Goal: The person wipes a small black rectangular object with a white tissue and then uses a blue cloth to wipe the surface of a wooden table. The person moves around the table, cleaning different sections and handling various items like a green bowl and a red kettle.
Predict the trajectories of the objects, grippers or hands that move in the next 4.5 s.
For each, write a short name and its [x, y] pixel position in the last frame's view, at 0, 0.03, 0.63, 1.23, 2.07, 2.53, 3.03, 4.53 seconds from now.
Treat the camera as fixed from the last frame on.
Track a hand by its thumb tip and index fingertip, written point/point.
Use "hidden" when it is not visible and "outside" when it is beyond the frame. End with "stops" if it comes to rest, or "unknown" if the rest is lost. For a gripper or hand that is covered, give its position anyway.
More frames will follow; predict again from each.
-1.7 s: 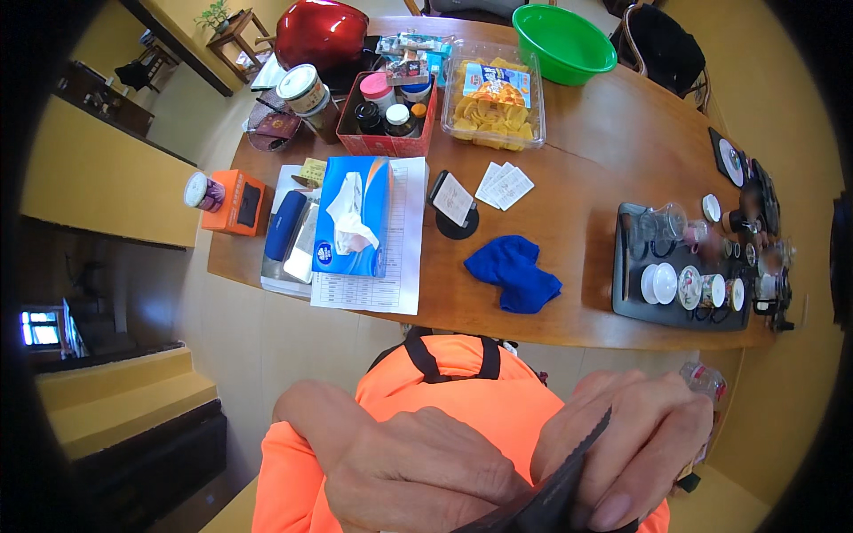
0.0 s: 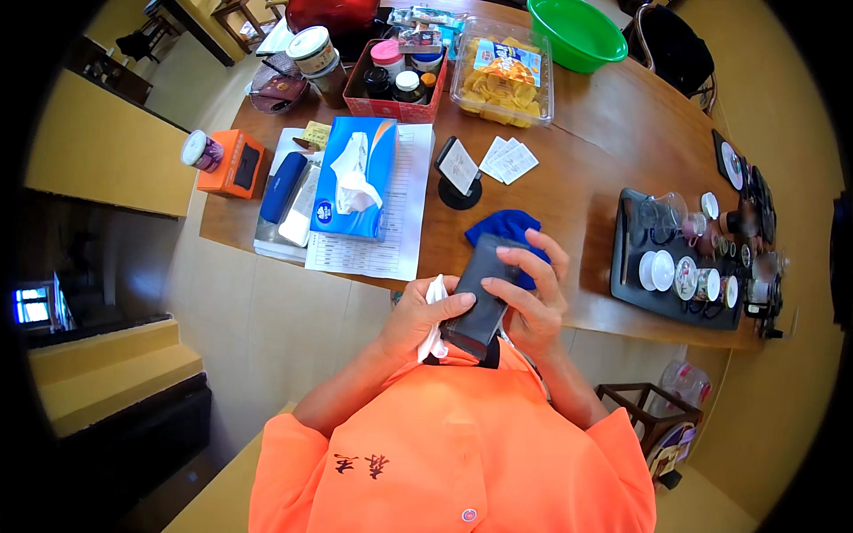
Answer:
flat black rectangular packet: [481, 296] [481, 293] [491, 278] [513, 263] [431, 320] [433, 322] [452, 331] [209, 326]
crumpled white tissue: [433, 324] [436, 324] [449, 314] [449, 306] [442, 334] hidden hidden hidden
blue cloth: [508, 235] [508, 235] [508, 235] [508, 235] [516, 238] [554, 212] [547, 248] [216, 298]
left hand: [463, 286]/[474, 292] [467, 290]/[475, 291] [475, 285]/[477, 280] [441, 256]/[473, 262] [428, 285]/[426, 277] [437, 277]/[429, 296] [457, 274]/[443, 302] [202, 294]/[211, 302]
right hand: [503, 285]/[501, 275] [504, 283]/[503, 271] [499, 280]/[495, 271] [524, 275]/[518, 259] [525, 258]/[537, 227] [541, 228]/[552, 206] [537, 261]/[549, 238] [258, 310]/[247, 282]

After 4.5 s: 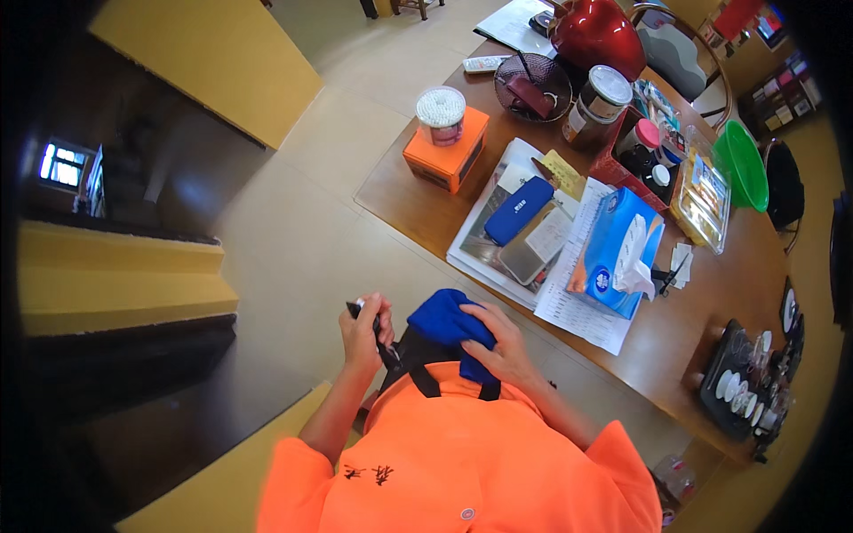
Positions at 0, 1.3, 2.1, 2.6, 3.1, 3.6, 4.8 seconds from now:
flat black rectangular packet: [377, 336] [387, 126] [444, 112] [438, 106] [446, 106] [451, 109] hidden
crumpled white tissue: hidden [387, 121] [449, 109] [442, 103] [449, 101] hidden hidden
blue cloth: [452, 326] [399, 202] [418, 174] [419, 208] [429, 201] [413, 198] [456, 94]
orange box: [446, 151] [446, 151] [470, 147] [471, 136] [472, 139] [476, 144] [474, 150]
left hand: [378, 293]/[386, 306] [395, 153]/[414, 102] [440, 134]/[479, 101] [431, 138]/[474, 91] [446, 131]/[480, 94] [454, 126]/[481, 100] [489, 86]/[511, 62]
right hand: [470, 342]/[469, 308] [402, 227]/[424, 212] [414, 195]/[437, 193] [407, 226]/[429, 222] [421, 216]/[443, 210] [404, 216]/[426, 213] [446, 102]/[467, 99]

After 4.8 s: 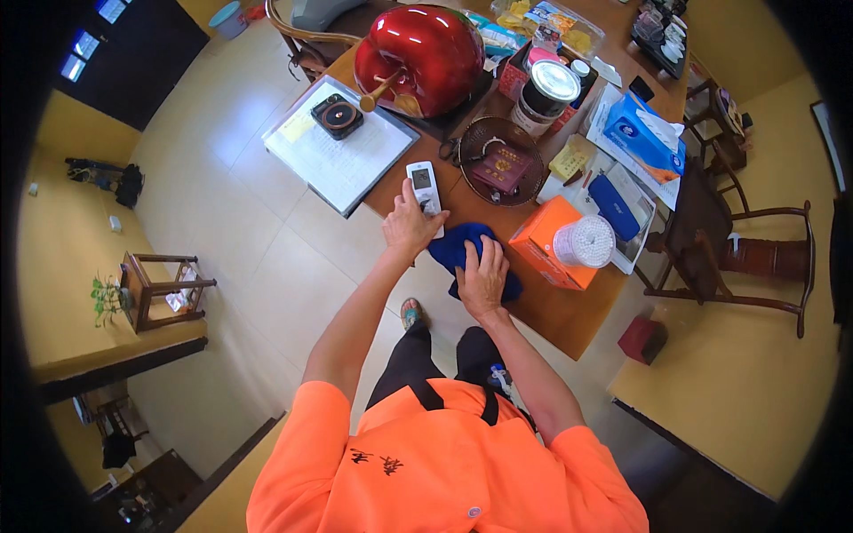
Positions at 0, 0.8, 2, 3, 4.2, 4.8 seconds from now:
flat black rectangular packet: hidden [353, 262] [410, 210] [407, 256] [480, 265] [439, 291]
crumpled white tissue: hidden hidden hidden [420, 282] [417, 260] [446, 319]
blue cloth: [468, 256] [420, 217] [482, 292] [588, 304] stops
white remote control: [425, 196] [359, 243] [415, 204] [427, 193] stops
left hand: [444, 215]/[404, 180] [374, 261]/[344, 219] [424, 220]/[401, 183] [403, 216]/[431, 217] [407, 214]/[449, 231] [448, 262]/[460, 262]
right hand: [461, 270]/[470, 244] [415, 229]/[422, 201] [486, 305]/[489, 287] [577, 319]/[581, 305] [474, 288]/[472, 284] [551, 321]/[563, 315]

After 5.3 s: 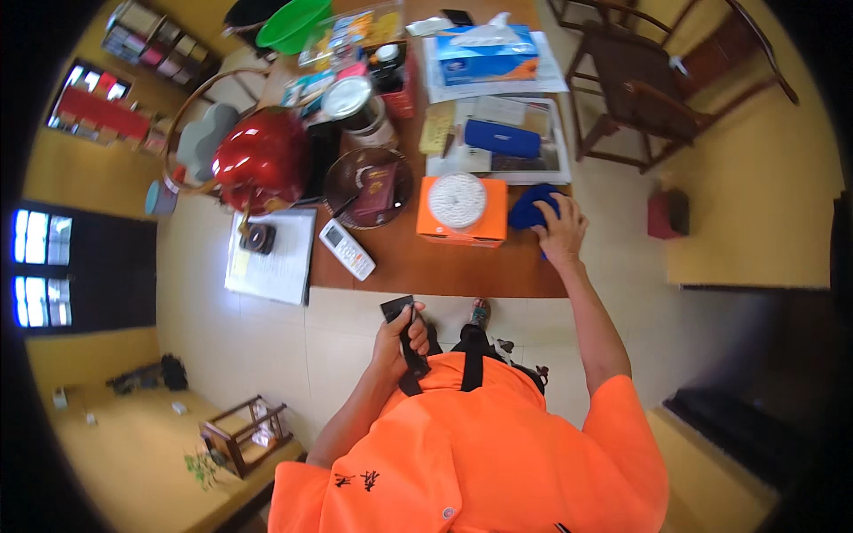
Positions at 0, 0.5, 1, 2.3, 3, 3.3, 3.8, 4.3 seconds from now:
flat black rectangular packet: [407, 336] [394, 356] [294, 393] [195, 276] [191, 267] [195, 265] [195, 247] [200, 232]
blue cloth: [534, 209] [542, 268] [351, 326] [262, 161] [283, 155] [280, 192] [256, 155] [297, 205]
left hand: [404, 307]/[419, 307] [389, 329]/[404, 329] [287, 376]/[297, 372] [196, 264]/[201, 264] [194, 255]/[199, 254] [197, 252]/[202, 252] [198, 233]/[204, 233] [205, 222]/[212, 224]
right hand: [538, 228]/[540, 205] [542, 279]/[544, 259] [345, 321]/[345, 294] [254, 158]/[259, 136] [269, 174]/[278, 166] [267, 214]/[275, 205] [253, 155]/[254, 135] [299, 223]/[287, 199]

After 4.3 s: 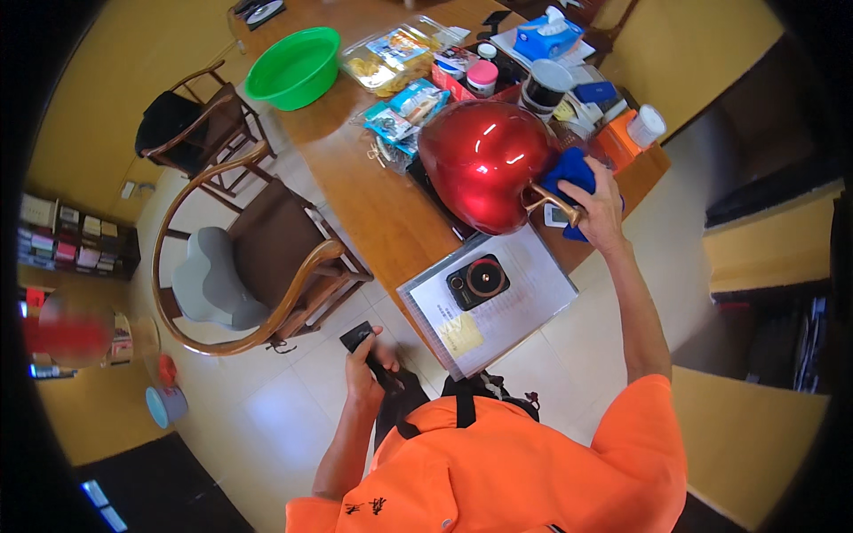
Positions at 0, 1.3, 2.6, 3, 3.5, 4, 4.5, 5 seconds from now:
flat black rectangular packet: [369, 354] [321, 242] hidden hidden hidden [363, 147] [372, 185] [382, 222]
blue cloth: [570, 184] [420, 227] [383, 130] [440, 108] [438, 126] [397, 137] [369, 198] [406, 192]
left hand: [370, 335]/[379, 330] [334, 228]/[335, 223] [374, 142]/[395, 117] [437, 111]/[462, 99] [440, 123]/[462, 119] [395, 138]/[421, 122] [347, 200]/[375, 176] [410, 189]/[421, 183]
right hand: [578, 200]/[566, 181] [422, 225]/[434, 213] [396, 213]/[407, 206] [400, 233]/[403, 225] [403, 246]/[403, 241] [403, 253]/[401, 247] [382, 245]/[411, 215] [417, 213]/[437, 179]

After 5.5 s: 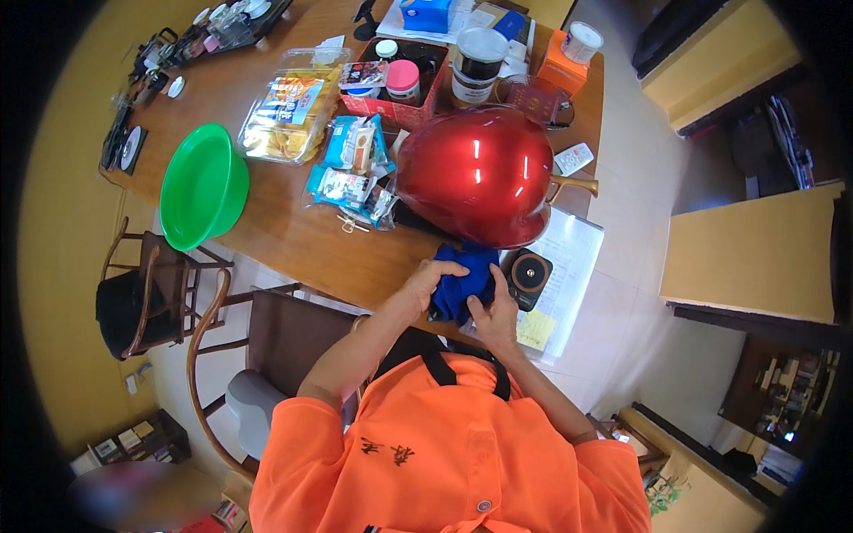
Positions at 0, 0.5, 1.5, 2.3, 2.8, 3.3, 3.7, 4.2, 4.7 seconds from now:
flat black rectangular packet: hidden hidden [363, 374] [326, 380] [325, 388] [355, 455] [373, 497] outside outside
blue cloth: [462, 278] [441, 290] [421, 274] [281, 207] [311, 246] [324, 261] [324, 278] [324, 278] hidden
left hand: [464, 271]/[469, 262] [444, 295]/[442, 267] [360, 358]/[365, 347] [318, 364]/[322, 355] [300, 374]/[307, 355] [325, 456]/[321, 431] [358, 502]/[348, 491] outside outside
right hand: [475, 297]/[494, 265] [464, 312]/[477, 282] [414, 302]/[410, 270] [275, 224]/[271, 196] [313, 264]/[296, 242] [325, 283]/[303, 257] [366, 490]/[362, 482] outside outside

